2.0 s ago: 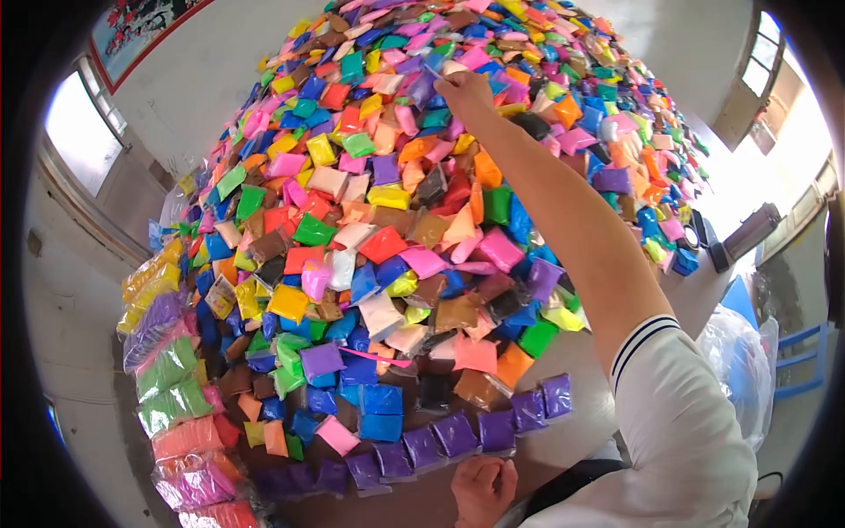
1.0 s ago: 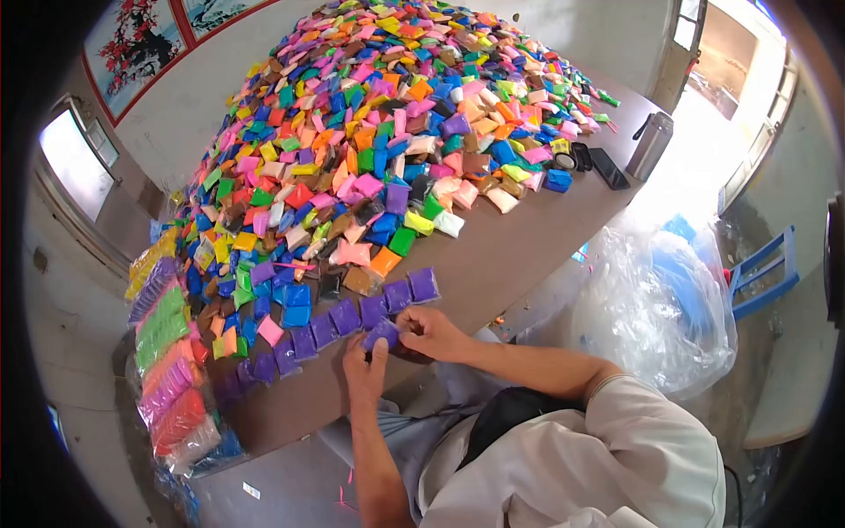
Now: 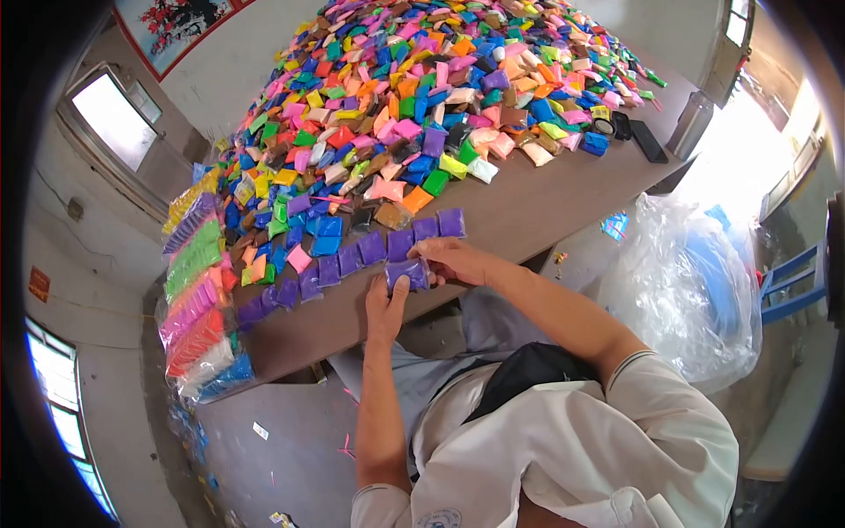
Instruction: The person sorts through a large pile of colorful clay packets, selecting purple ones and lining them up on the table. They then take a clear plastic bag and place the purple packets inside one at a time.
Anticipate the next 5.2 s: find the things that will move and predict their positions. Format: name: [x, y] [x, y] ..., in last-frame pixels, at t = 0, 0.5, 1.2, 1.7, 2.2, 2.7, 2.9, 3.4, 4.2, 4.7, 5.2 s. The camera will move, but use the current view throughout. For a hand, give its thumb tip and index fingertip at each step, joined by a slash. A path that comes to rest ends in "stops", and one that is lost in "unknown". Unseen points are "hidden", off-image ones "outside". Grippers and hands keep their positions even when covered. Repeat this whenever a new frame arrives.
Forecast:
purple clay packet: [407, 275] [405, 278] [412, 273] [420, 264] [476, 216] stops
left hand: [405, 278]/[404, 275] [412, 282]/[407, 281] [418, 285]/[412, 278] [417, 289]/[410, 292] stops
right hand: [418, 255]/[413, 264] [415, 281]/[418, 282] [416, 270]/[421, 275] [424, 264]/[428, 268] [477, 208]/[484, 200] [483, 222]/[482, 209] [484, 219]/[483, 211] [618, 257]/[620, 248] [692, 272]/[699, 265] [689, 273]/[700, 268] [697, 288]/[697, 279]

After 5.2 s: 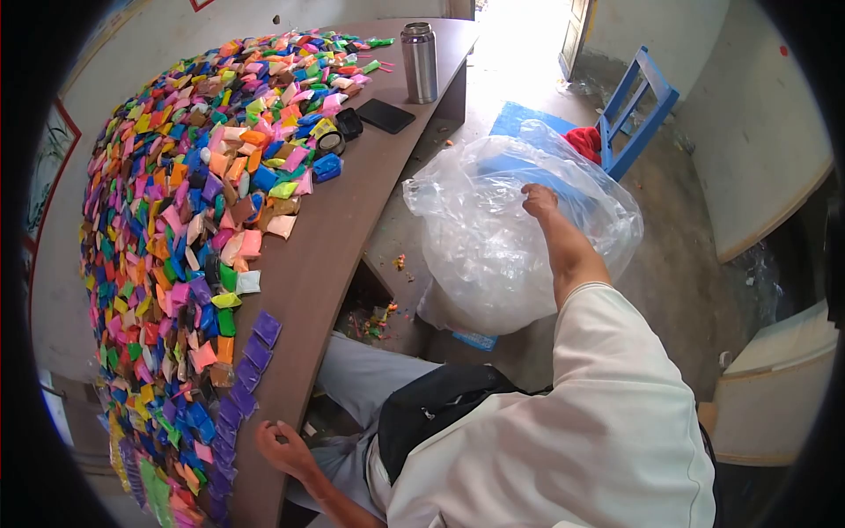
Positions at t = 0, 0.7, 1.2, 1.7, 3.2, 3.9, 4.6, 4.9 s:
right hand: [529, 200]/[524, 191] [511, 193]/[520, 206] [504, 208]/[498, 191] [486, 194]/[491, 191] [527, 244]/[530, 238] [526, 198]/[514, 188] [518, 181]/[510, 157] [497, 238]/[509, 236]

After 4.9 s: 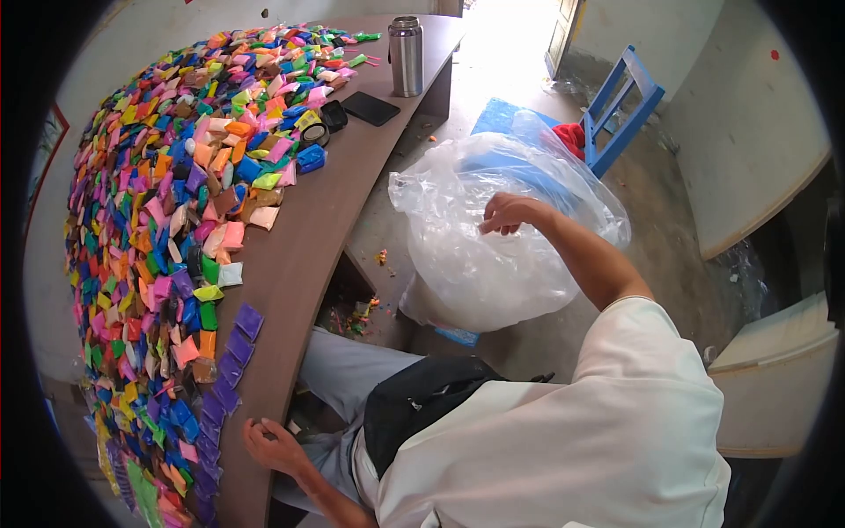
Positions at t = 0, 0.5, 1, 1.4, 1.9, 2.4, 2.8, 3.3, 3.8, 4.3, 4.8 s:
small clear plastic bag: hidden hidden hidden hidden hidden hidden [509, 154] [489, 125] [337, 178] [262, 358] [252, 373]
left hand: [262, 422]/[262, 428] [261, 422]/[262, 429] [261, 422]/[262, 429] [261, 422]/[263, 429] [262, 422]/[263, 428] [261, 422]/[263, 429] [261, 423]/[262, 429] [261, 423]/[263, 429] [265, 423]/[267, 432] [265, 439]/[285, 432] [302, 418]/[312, 410]
right hand: [480, 230]/[492, 228] [483, 244]/[476, 247] [479, 256]/[463, 248] [486, 256]/[470, 247] [498, 174]/[506, 178] [525, 116]/[523, 118] [513, 159]/[515, 148] [518, 92]/[526, 104] [367, 137]/[365, 143] [284, 350]/[287, 337] [282, 369]/[274, 357]

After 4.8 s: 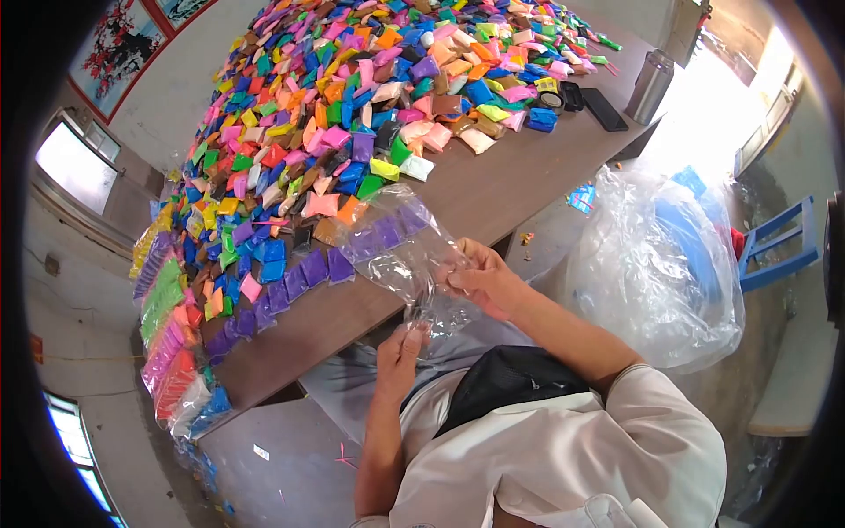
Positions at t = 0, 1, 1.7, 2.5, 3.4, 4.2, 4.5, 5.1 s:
small clear plastic bag: [407, 264] [449, 292] [553, 193] [501, 252] [490, 275] [463, 322] [464, 324] [461, 333]
left hand: [418, 331]/[427, 329] [401, 346]/[411, 348] [383, 344]/[399, 359] [423, 319]/[408, 317] [399, 316]/[402, 308] [398, 323]/[407, 321] [404, 324]/[414, 323] [392, 321]/[414, 320]
right hand: [453, 279]/[450, 264] [477, 218]/[438, 265] [551, 295]/[528, 286] [450, 341]/[448, 329] [435, 352]/[421, 330] [443, 310]/[422, 276] [432, 320]/[411, 295] [433, 320]/[416, 306]

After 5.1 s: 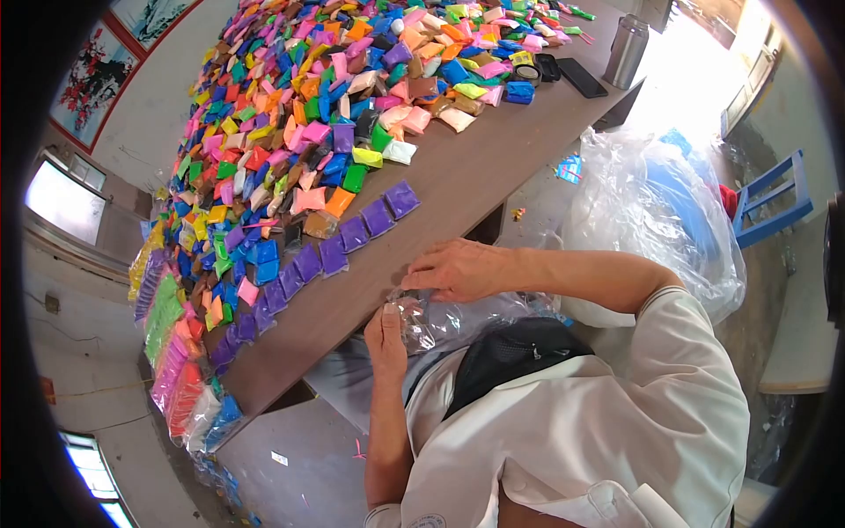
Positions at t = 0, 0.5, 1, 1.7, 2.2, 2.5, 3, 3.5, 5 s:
small clear plastic bag: [459, 309] [458, 307] [461, 305] [466, 297] [446, 276] [438, 281] [433, 292] [429, 290] [451, 321]
left hand: [388, 304]/[411, 302] [402, 308]/[410, 301] [414, 309]/[411, 306] [399, 310]/[397, 303] [363, 313]/[376, 309] [361, 315]/[374, 310] [371, 321]/[379, 313] [372, 317]/[380, 311] [406, 313]/[418, 317]
right hand: [430, 299]/[411, 287] [423, 292]/[409, 273] [436, 292]/[435, 277] [478, 264]/[461, 263] [470, 219]/[475, 224] [473, 224]/[468, 220] [466, 249]/[459, 243] [457, 246]/[446, 232] [415, 305]/[405, 302]

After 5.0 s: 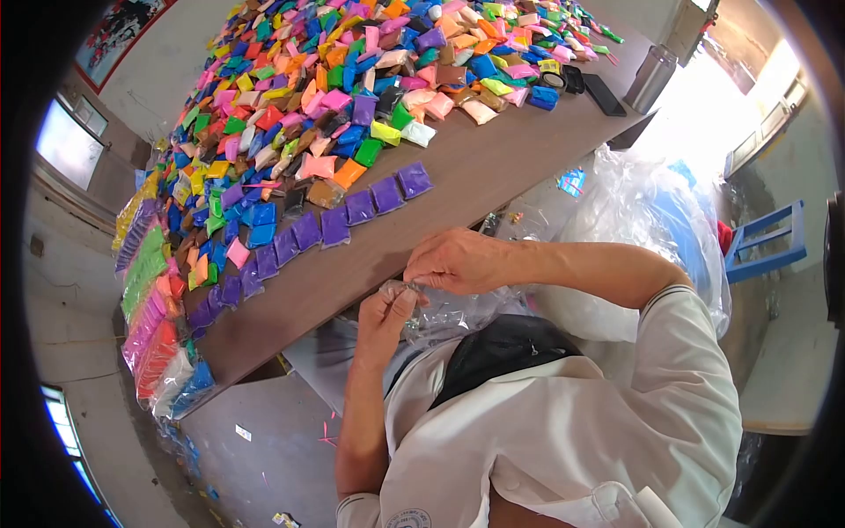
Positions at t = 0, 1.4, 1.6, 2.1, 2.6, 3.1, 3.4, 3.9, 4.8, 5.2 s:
small clear plastic bag: [456, 308] [466, 279] [470, 286] [465, 279] [465, 282] [470, 273] [466, 276] [473, 269] [462, 264] [460, 267]
left hand: [410, 294]/[420, 300] [415, 283]/[430, 297] [410, 290]/[427, 303] [410, 289]/[428, 304] [405, 293]/[426, 307] [403, 296]/[423, 308] [398, 299]/[422, 311] [397, 302]/[419, 316] [387, 308]/[410, 320] [396, 307]/[415, 319]
right hand: [422, 286]/[412, 282] [425, 237]/[426, 242] [439, 258]/[448, 248] [435, 235]/[431, 227] [437, 252]/[442, 247] [443, 229]/[438, 221] [455, 243]/[445, 235] [466, 209]/[463, 206] [482, 217]/[478, 211] [477, 218]/[473, 216]

